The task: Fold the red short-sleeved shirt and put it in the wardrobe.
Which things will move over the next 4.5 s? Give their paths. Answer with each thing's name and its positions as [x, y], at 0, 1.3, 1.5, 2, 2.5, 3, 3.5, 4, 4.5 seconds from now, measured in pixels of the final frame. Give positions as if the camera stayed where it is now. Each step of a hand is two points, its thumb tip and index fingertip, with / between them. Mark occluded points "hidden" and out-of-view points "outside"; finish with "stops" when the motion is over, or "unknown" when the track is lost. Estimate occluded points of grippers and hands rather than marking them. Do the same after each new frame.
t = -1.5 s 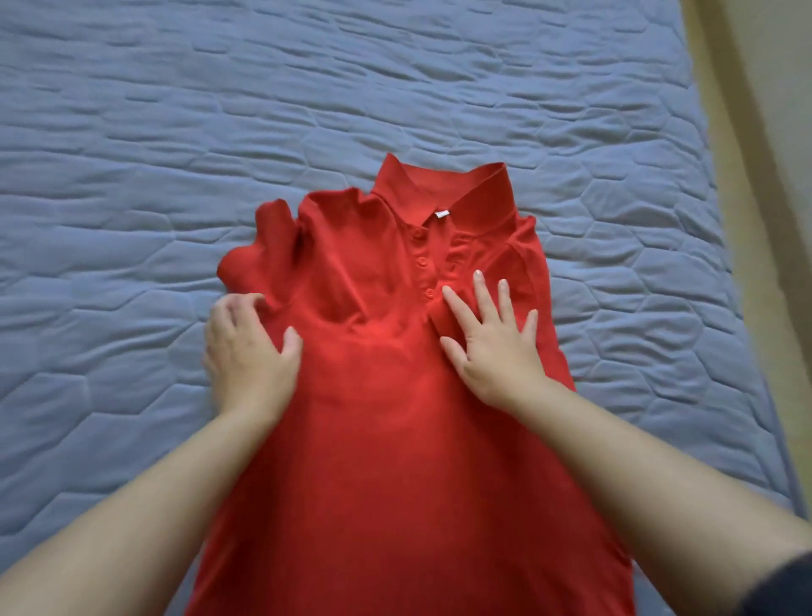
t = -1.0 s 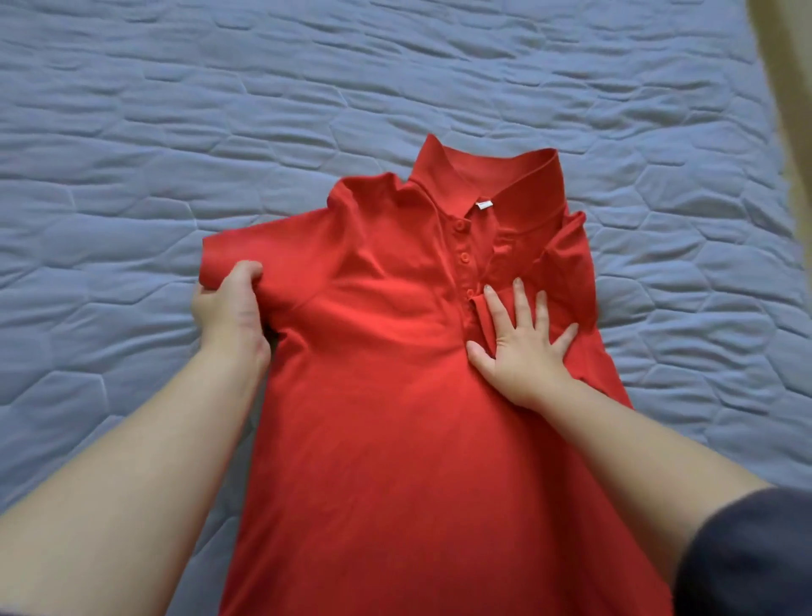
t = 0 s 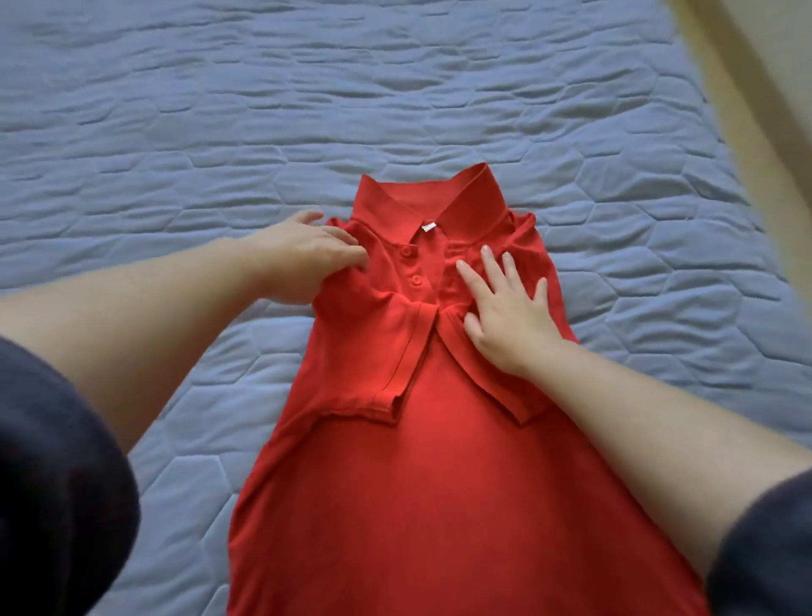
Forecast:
red short-sleeved polo shirt: [438, 419] [445, 487] [444, 480] [447, 496] [456, 543] outside [467, 365] [442, 359] [456, 485]
left hand: [318, 282]/[366, 265] [330, 535]/[303, 475] outside/[249, 595] outside outside outside [259, 482]/[255, 462] [295, 454]/[273, 460] outside
right hand: [467, 314]/[460, 259] [539, 473]/[535, 410] [598, 599]/[596, 521] outside outside outside [742, 488]/[720, 449] [593, 453]/[601, 445] outside

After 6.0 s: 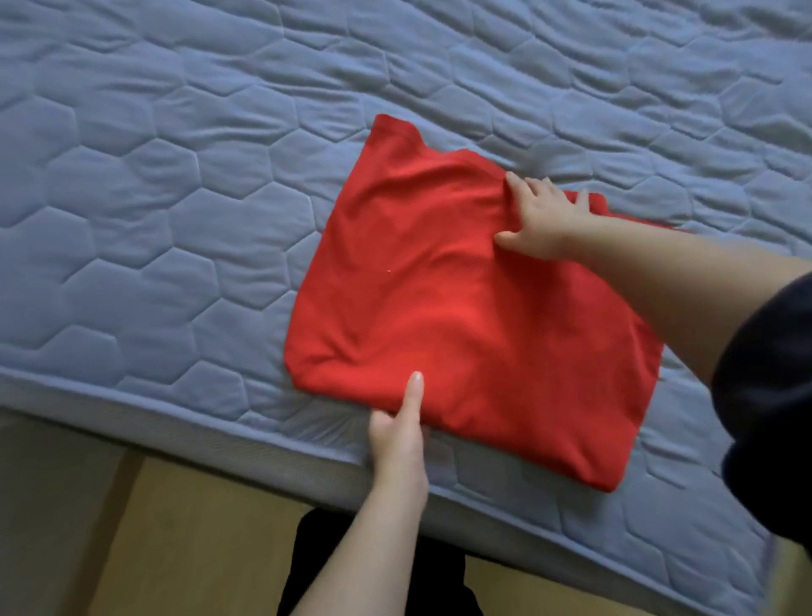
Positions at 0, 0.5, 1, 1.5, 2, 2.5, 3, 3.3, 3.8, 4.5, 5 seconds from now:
red short-sleeved polo shirt: [469, 311] [507, 256] outside [498, 332] [496, 325] [502, 341] [488, 336] hidden hidden hidden hidden
left hand: [420, 374]/[410, 382] [391, 263]/[394, 253] outside/[403, 11] [397, 285]/[386, 299] [395, 232]/[375, 212] [515, 300]/[511, 260] [508, 273]/[512, 266] unknown
right hand: [494, 236]/[510, 171] [600, 150]/[592, 157] outside [593, 387]/[594, 394] [617, 332]/[618, 340] [616, 429]/[575, 418] [645, 418]/[562, 370] unknown

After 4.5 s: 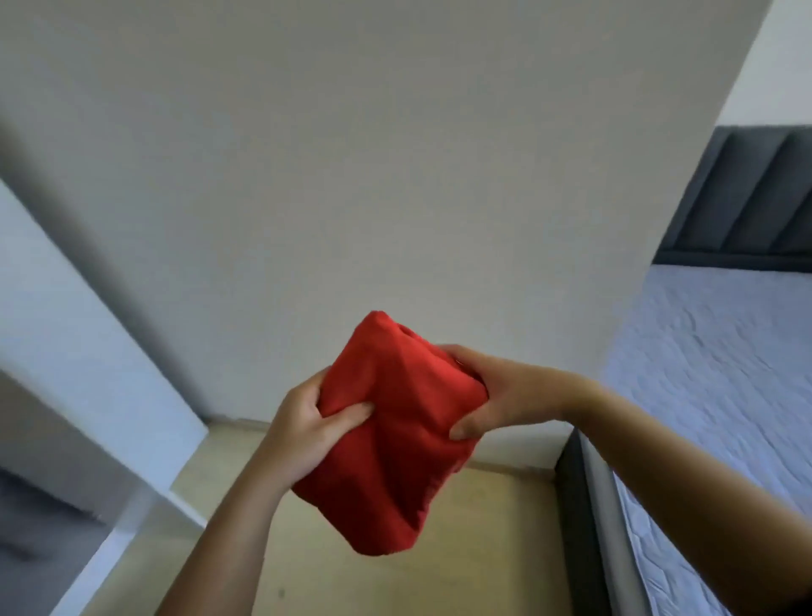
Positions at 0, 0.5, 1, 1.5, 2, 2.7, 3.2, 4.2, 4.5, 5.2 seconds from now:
red short-sleeved polo shirt: [391, 432] outside outside outside hidden hidden hidden hidden hidden hidden
white wardrobe door with black knob: [82, 470] [82, 470] [82, 470] [82, 470] [82, 470] [82, 470] [82, 470] [82, 470] [82, 470] outside
left hand: [375, 411]/[369, 381] outside outside unknown
right hand: [449, 433]/[422, 361] outside outside unknown

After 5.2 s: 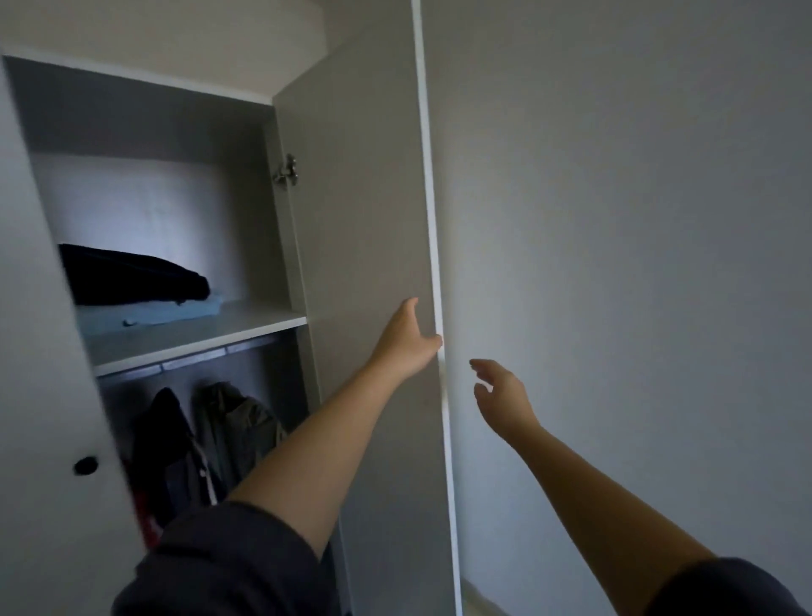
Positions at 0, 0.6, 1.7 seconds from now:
white wardrobe door with black knob: [370, 318] [335, 326] [271, 338]
left hand: [439, 334]/[411, 298] [387, 345]/[361, 315] [56, 487]/[68, 431]
right hand: [482, 385]/[473, 363] [393, 434]/[382, 422] [161, 433]/[143, 438]

